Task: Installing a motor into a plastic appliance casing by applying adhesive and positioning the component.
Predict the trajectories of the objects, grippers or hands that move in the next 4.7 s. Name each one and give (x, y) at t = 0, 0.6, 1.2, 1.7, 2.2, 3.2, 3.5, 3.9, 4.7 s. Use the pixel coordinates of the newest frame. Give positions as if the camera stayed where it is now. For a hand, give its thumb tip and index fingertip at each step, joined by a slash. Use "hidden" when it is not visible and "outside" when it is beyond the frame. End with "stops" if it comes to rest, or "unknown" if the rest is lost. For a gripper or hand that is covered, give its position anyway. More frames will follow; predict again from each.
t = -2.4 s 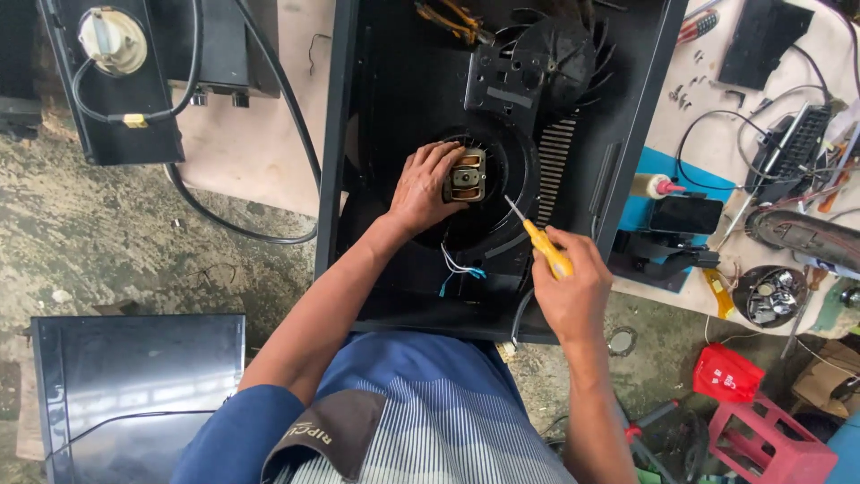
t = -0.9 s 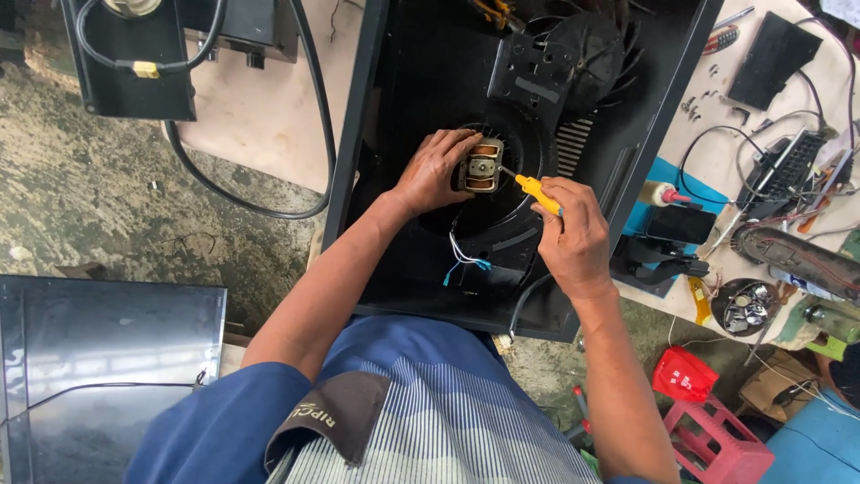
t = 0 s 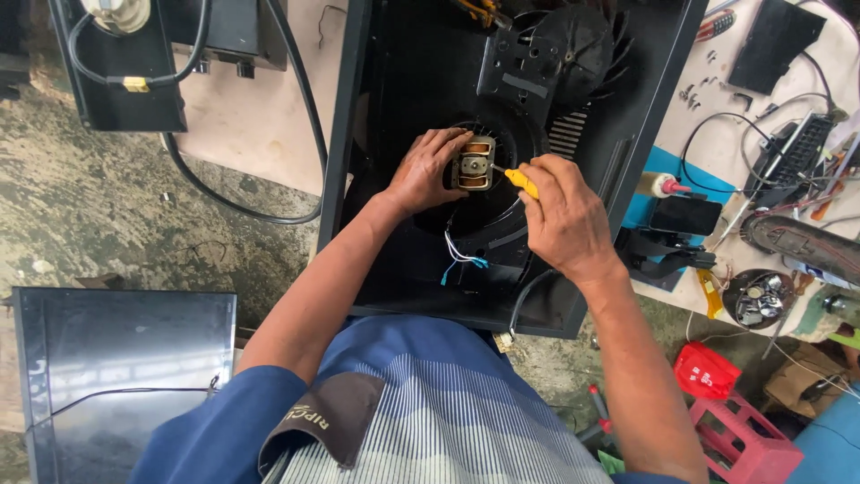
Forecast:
yellow-handled screwdriver: (521, 180) (532, 180) (522, 183) (513, 186) (503, 188) (496, 192) (499, 197) (516, 196) (521, 191)
right hand: (518, 189)/(521, 168) (514, 184)/(532, 161) (512, 188)/(522, 169) (497, 184)/(520, 167) (499, 196)/(511, 184) (490, 197)/(506, 187) (496, 207)/(503, 191) (495, 192)/(521, 177) (504, 187)/(526, 167)

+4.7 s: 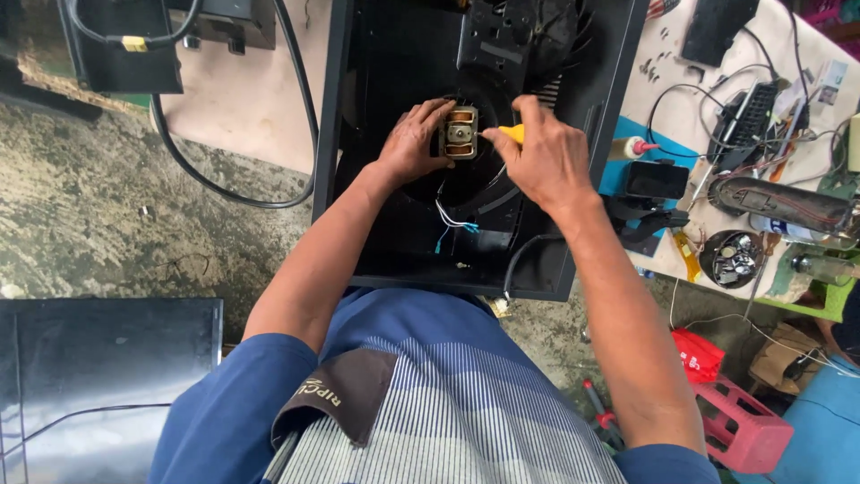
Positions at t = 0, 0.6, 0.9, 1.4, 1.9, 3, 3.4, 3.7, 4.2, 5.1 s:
yellow-handled screwdriver: (511, 134) (501, 131) (496, 123) (497, 124) (499, 124) (501, 136) (502, 134) (503, 134) (509, 139) (489, 133)
left hand: (448, 165)/(455, 101) (451, 164)/(453, 95) (427, 168)/(441, 133) (430, 213)/(435, 213) (417, 219)/(429, 214) (454, 165)/(449, 97) (454, 157)/(444, 105) (445, 140)/(446, 126) stops
right hand: (494, 131)/(514, 112) (488, 126)/(504, 116) (505, 131)/(503, 111) (491, 122)/(511, 113) (489, 128)/(508, 106) (483, 155)/(501, 117) (501, 140)/(508, 118) (496, 141)/(508, 117) (489, 136)/(510, 122) (481, 143)/(491, 115)

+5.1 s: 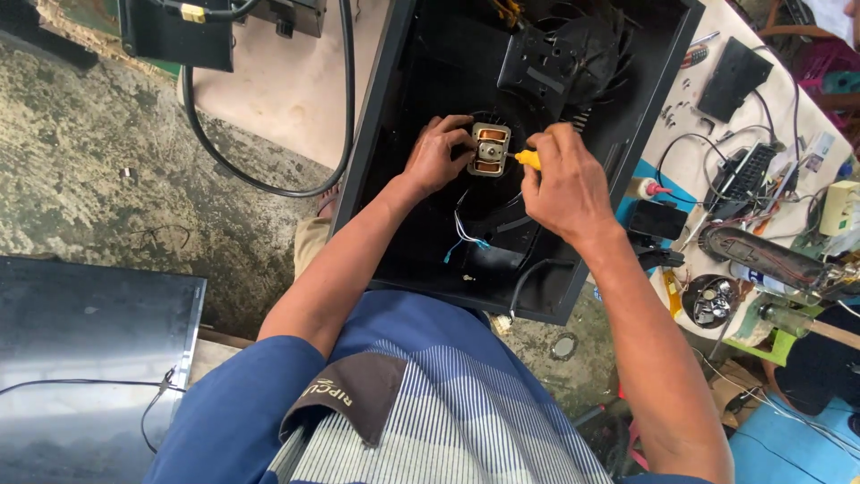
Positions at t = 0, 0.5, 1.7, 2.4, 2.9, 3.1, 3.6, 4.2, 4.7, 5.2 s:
yellow-handled screwdriver: (528, 159) (534, 165) (541, 162) (539, 165) (545, 159) (547, 157) (541, 166) (534, 165) (535, 169) (531, 175)
right hand: (519, 167)/(533, 142) (526, 159)/(545, 146) (528, 167)/(552, 144) (523, 163)/(549, 148) (523, 171)/(536, 154) (533, 151)/(551, 146) (528, 170)/(548, 147) (527, 170)/(543, 158) (525, 173)/(544, 159) (527, 182)/(539, 169)

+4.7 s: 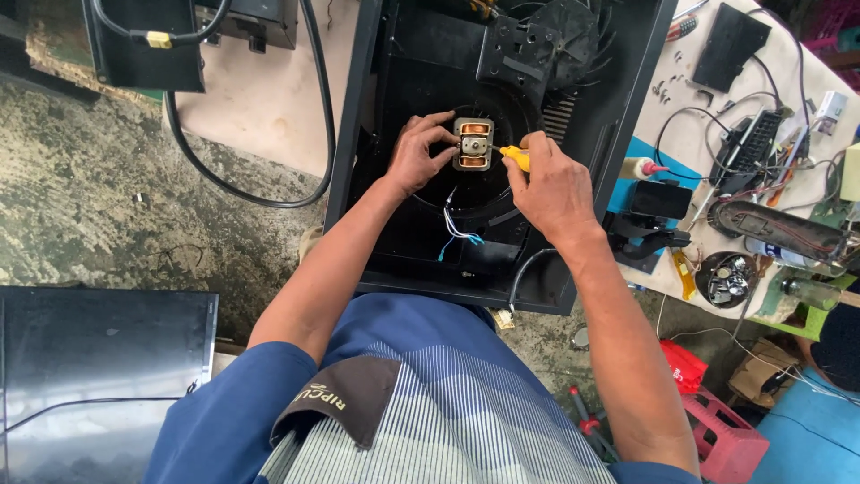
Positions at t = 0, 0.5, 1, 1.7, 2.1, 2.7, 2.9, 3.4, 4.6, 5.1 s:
yellow-handled screwdriver: (516, 156) (510, 162) (489, 160) (483, 150) (483, 149) (490, 151) (484, 146) (488, 143) (483, 145) (481, 125)
left hand: (457, 150)/(459, 140) (457, 149)/(459, 140) (457, 149)/(459, 140) (450, 154)/(455, 130) (479, 157)/(476, 132) (491, 161)/(493, 136) (486, 157)/(494, 132) (485, 154)/(496, 128) (484, 145)/(490, 120) (466, 140)/(482, 116)
right hand: (506, 161)/(524, 145) (507, 170)/(518, 156) (488, 172)/(495, 157) (466, 155)/(490, 130) (464, 156)/(493, 132) (464, 163)/(491, 130) (476, 153)/(490, 134) (470, 148)/(496, 131) (467, 149)/(491, 131) (477, 137)/(480, 104)

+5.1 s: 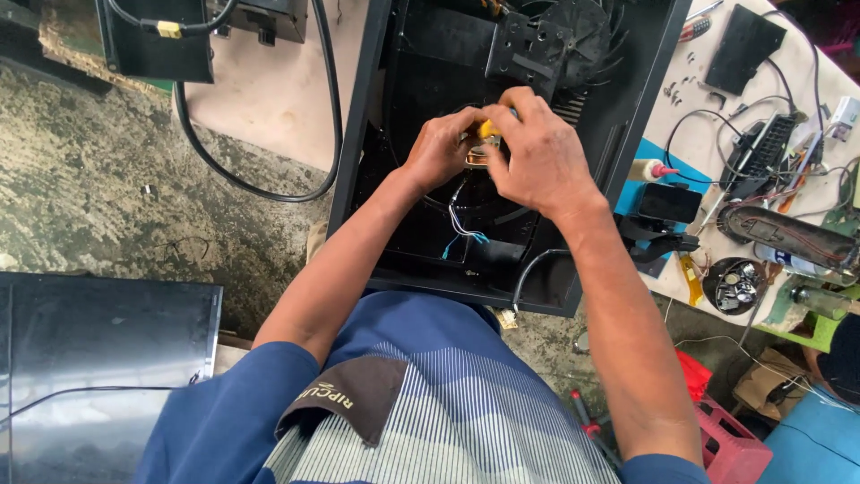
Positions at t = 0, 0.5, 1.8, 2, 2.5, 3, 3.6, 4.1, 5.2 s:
yellow-handled screwdriver: (488, 130) (485, 129) (483, 143) (483, 140) (481, 143) (484, 145) (491, 140) (479, 148) (499, 134)
right hand: (484, 143)/(487, 110) (489, 129)/(483, 114) (473, 150)/(492, 140) (471, 160)/(484, 133) (476, 151)/(488, 134) (470, 142)/(495, 138) (478, 157)/(478, 135) (471, 153)/(486, 135) (490, 162)/(487, 134)

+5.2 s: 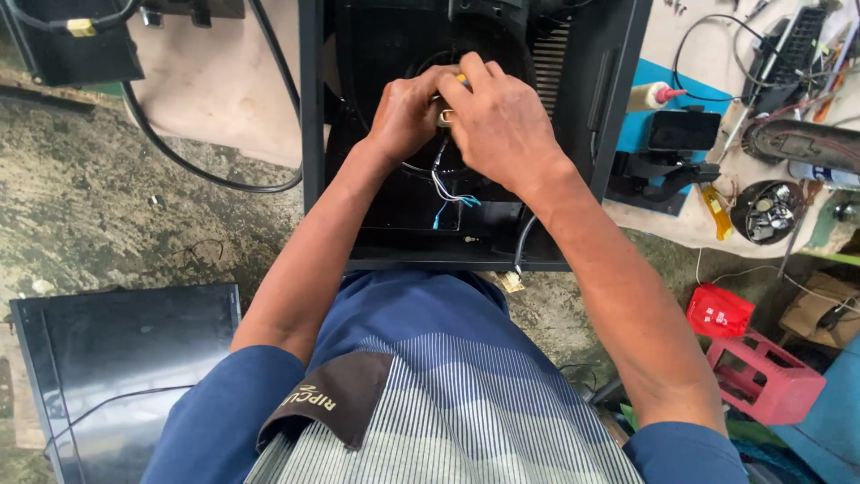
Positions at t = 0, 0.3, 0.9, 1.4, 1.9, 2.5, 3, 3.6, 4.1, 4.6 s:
yellow-handled screwdriver: (460, 79) (456, 99) (452, 99) (441, 103) (443, 108) (449, 105) (440, 105) (448, 106) (581, 101) (565, 112)
left hand: (441, 100)/(465, 69) (444, 106)/(460, 72) (424, 102)/(437, 57) (425, 134)/(418, 86) (449, 139)/(431, 95) (451, 121)/(430, 90) (457, 122)/(432, 85) (443, 117)/(428, 84) (402, 119)/(391, 88) (411, 121)/(404, 87)
right hand: (456, 114)/(446, 82) (441, 106)/(463, 83) (440, 99)/(462, 85) (424, 113)/(447, 83) (437, 115)/(443, 88) (426, 109)/(450, 83) (432, 114)/(436, 80) (425, 110)/(455, 88) (583, 106)/(596, 97) (560, 134)/(577, 130)

